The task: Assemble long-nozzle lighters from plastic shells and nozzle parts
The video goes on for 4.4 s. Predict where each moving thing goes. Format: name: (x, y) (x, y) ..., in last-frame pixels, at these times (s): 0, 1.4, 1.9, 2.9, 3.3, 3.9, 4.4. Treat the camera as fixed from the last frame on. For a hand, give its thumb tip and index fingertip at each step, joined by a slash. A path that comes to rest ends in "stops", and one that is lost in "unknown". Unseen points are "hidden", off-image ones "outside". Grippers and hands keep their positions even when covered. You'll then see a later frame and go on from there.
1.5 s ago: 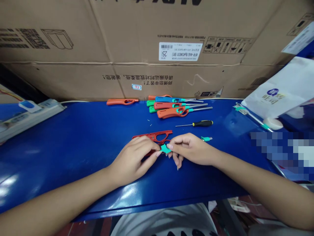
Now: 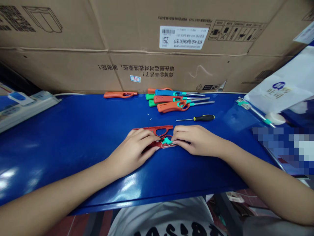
left hand: (158, 147)/(161, 143) (159, 151)/(165, 146) (159, 151)/(163, 145) (160, 151)/(164, 146) (159, 151)/(164, 144) (158, 153)/(166, 145) (156, 154)/(166, 145)
right hand: (175, 142)/(174, 145) (174, 146)/(175, 148) (175, 146)/(176, 148) (175, 147)/(174, 148) (173, 148)/(174, 150) (171, 148)/(174, 147) (182, 149)/(177, 153)

